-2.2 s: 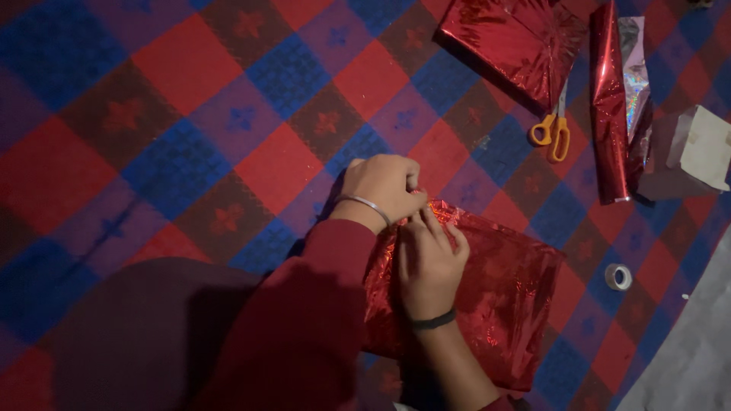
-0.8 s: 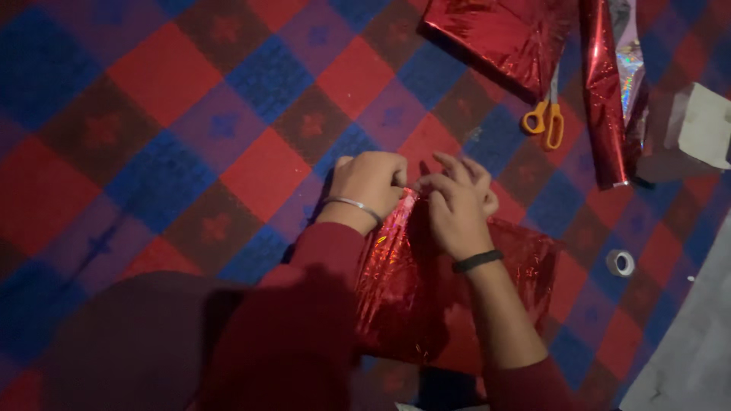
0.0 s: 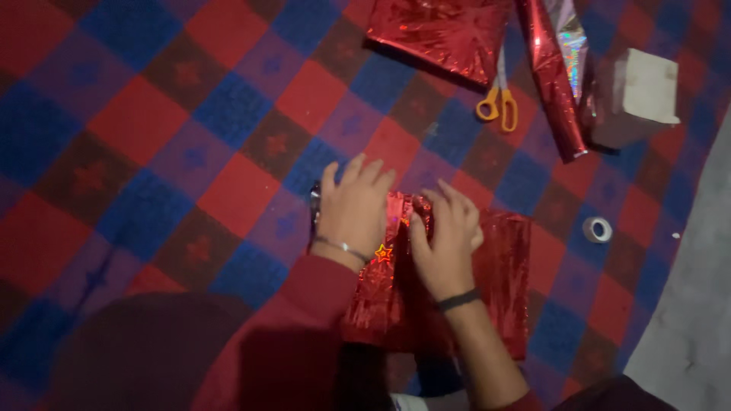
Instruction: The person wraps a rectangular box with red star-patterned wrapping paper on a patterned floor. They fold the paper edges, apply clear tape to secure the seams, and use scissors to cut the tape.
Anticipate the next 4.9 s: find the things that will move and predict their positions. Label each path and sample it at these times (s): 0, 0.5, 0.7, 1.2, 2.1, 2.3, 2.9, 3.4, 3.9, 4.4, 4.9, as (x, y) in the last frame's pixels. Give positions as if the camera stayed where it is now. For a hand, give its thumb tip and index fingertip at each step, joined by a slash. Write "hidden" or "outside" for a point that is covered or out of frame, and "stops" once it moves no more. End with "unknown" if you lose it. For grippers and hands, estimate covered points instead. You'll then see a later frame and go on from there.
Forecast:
flat box in red star-patterned wrapping paper: (417, 274) (417, 274) (417, 274) (417, 274) (422, 274) (422, 268) (467, 235) (463, 236) (464, 234) (458, 234) (453, 228)
left hand: (382, 197)/(391, 169) (460, 273)/(476, 238) (465, 282)/(476, 245) (419, 262)/(412, 215) (321, 244)/(315, 244) (325, 243)/(322, 235) (371, 321)/(347, 304) (349, 301)/(333, 295) (364, 300)/(321, 271) (354, 319)/(343, 301) (326, 301)/(320, 302)
right hand: (412, 219)/(426, 191) (455, 267)/(470, 234) (469, 271)/(499, 237) (506, 287)/(547, 262) (516, 273)/(523, 286) (518, 257)/(526, 271) (518, 226)/(540, 212) (441, 268)/(466, 229) (435, 273)/(458, 234) stops

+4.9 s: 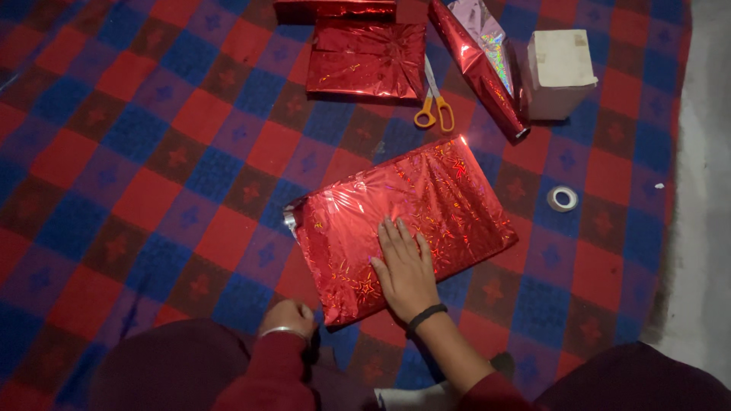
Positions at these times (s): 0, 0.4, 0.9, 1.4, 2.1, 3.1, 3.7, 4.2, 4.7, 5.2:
small roll of clear tape: (562, 199) (562, 199) (562, 199) (562, 199) (562, 199) (560, 206) (528, 214) (428, 236) (391, 273) (392, 270)
left hand: (312, 313)/(308, 316) (372, 263)/(364, 228) (379, 246)/(360, 206) (373, 234)/(356, 201) (463, 242)/(446, 200) (540, 227)/(540, 197) (517, 223)/(505, 198) (431, 246)/(426, 222) (382, 277)/(386, 261) (379, 259)/(394, 270)
right hand: (375, 260)/(382, 226) (372, 266)/(372, 229) (413, 227)/(426, 187) (453, 187)/(471, 155) (485, 216)/(499, 198) (550, 215)/(565, 204) (532, 221)/(530, 215) (440, 247)/(432, 242) (402, 290)/(391, 280) (398, 279)/(394, 277)

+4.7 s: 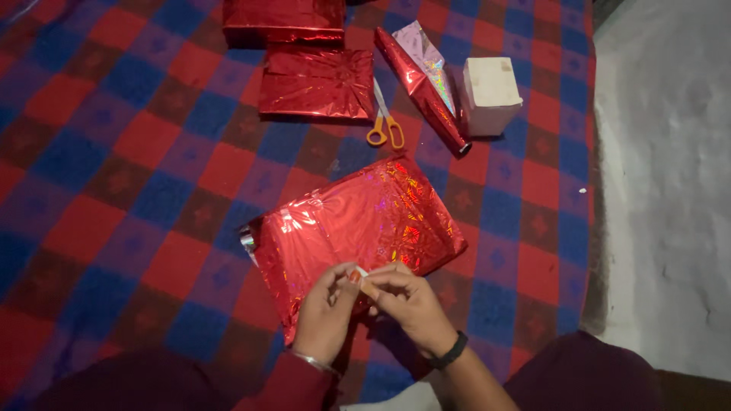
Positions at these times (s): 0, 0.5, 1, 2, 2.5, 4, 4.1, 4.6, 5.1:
small roll of clear tape: (361, 279) (359, 278) (366, 282) (357, 289) (356, 291) (374, 282) (379, 286) (382, 296) (386, 296)
left hand: (352, 282)/(355, 267) (347, 267)/(362, 277) (362, 276)/(365, 276) (348, 265)/(362, 286) (348, 267)/(360, 285) (371, 303)/(374, 265) (370, 305)/(377, 267) (367, 303)/(382, 271) (364, 304)/(387, 273)
right hand: (373, 291)/(362, 284) (368, 284)/(363, 282) (369, 284)/(362, 294) (365, 295)/(356, 290) (365, 301)/(353, 296) (387, 290)/(365, 301) (387, 281)/(366, 301) (390, 281)/(376, 295) (395, 279)/(375, 297)

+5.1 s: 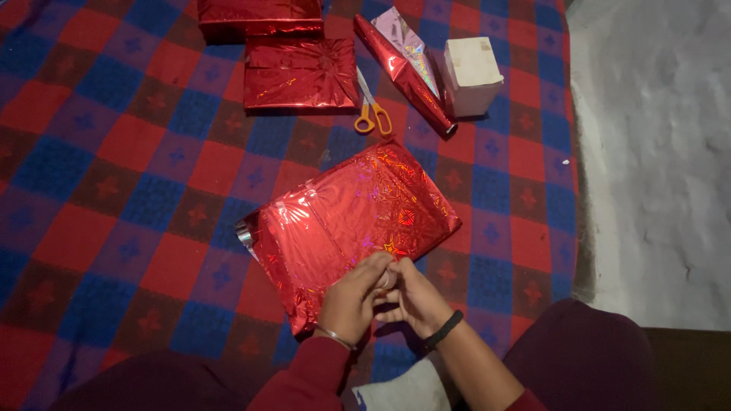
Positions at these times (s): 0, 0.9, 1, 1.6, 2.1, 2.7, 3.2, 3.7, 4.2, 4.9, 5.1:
right hand: (395, 261)/(377, 280) (390, 268)/(373, 278) (389, 267)/(375, 281) (394, 274)/(384, 287) (392, 273)/(380, 291) (395, 269)/(387, 290) (392, 273)/(387, 293) (387, 271)/(374, 281) (390, 271)/(380, 285) (395, 276)/(387, 293) (395, 278)/(386, 293)

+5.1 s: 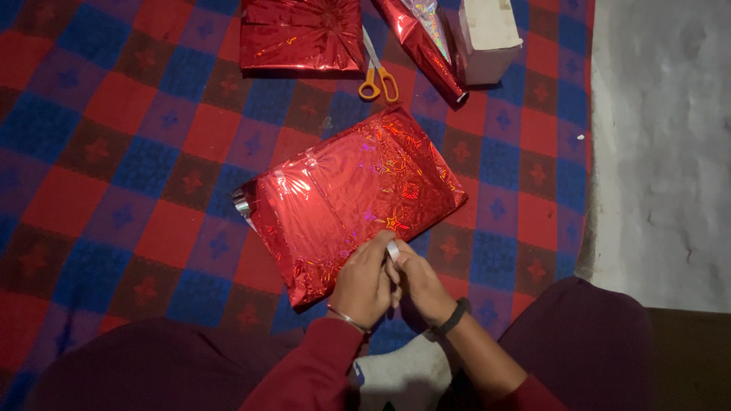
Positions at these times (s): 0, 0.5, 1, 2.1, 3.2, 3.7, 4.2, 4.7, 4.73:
small roll of clear tape: (393, 250) (393, 250) (395, 250) (397, 251) (399, 255) (395, 258) (397, 265) (390, 271) (389, 271)
left hand: (381, 268)/(388, 232) (381, 269)/(390, 232) (382, 270)/(392, 232) (379, 265)/(393, 230) (384, 273)/(394, 237) (383, 276)/(394, 240) (387, 280)/(395, 245) (395, 278)/(396, 261) (396, 279)/(395, 263)
right hand: (400, 254)/(390, 270) (400, 256)/(392, 271) (400, 252)/(385, 264) (399, 255)/(391, 273) (405, 259)/(397, 280) (402, 265)/(393, 284) (412, 259)/(394, 276) (407, 271)/(402, 263) (407, 270)/(402, 263)

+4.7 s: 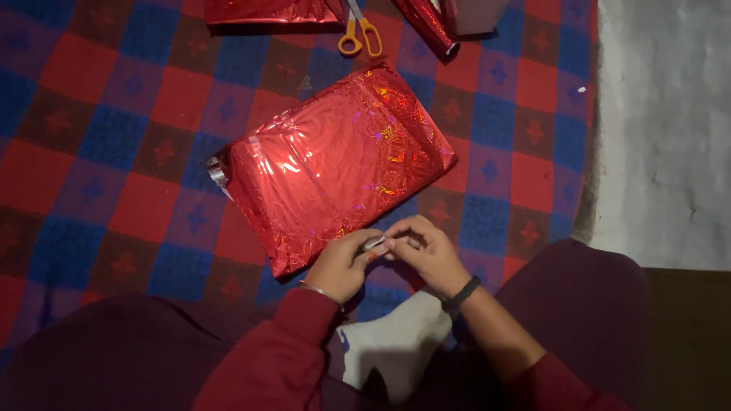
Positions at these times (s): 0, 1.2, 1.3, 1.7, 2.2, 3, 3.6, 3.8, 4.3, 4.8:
small roll of clear tape: (375, 243) (374, 240) (375, 236) (372, 232) (373, 231) stops
left hand: (381, 251)/(380, 235) (367, 245)/(369, 245) (365, 242)/(368, 242) (365, 243)/(364, 235) (368, 243)/(367, 231) (369, 242)/(367, 236) (366, 242)/(365, 234) (365, 242)/(367, 223) stops
right hand: (393, 242)/(388, 234) (393, 239)/(379, 232) (395, 238)/(384, 224) (389, 239)/(389, 234) (388, 241)/(394, 239) (390, 243)/(392, 240) (405, 226)/(402, 227) (397, 230)/(392, 223) (400, 228)/(395, 229) (395, 235)/(395, 234)

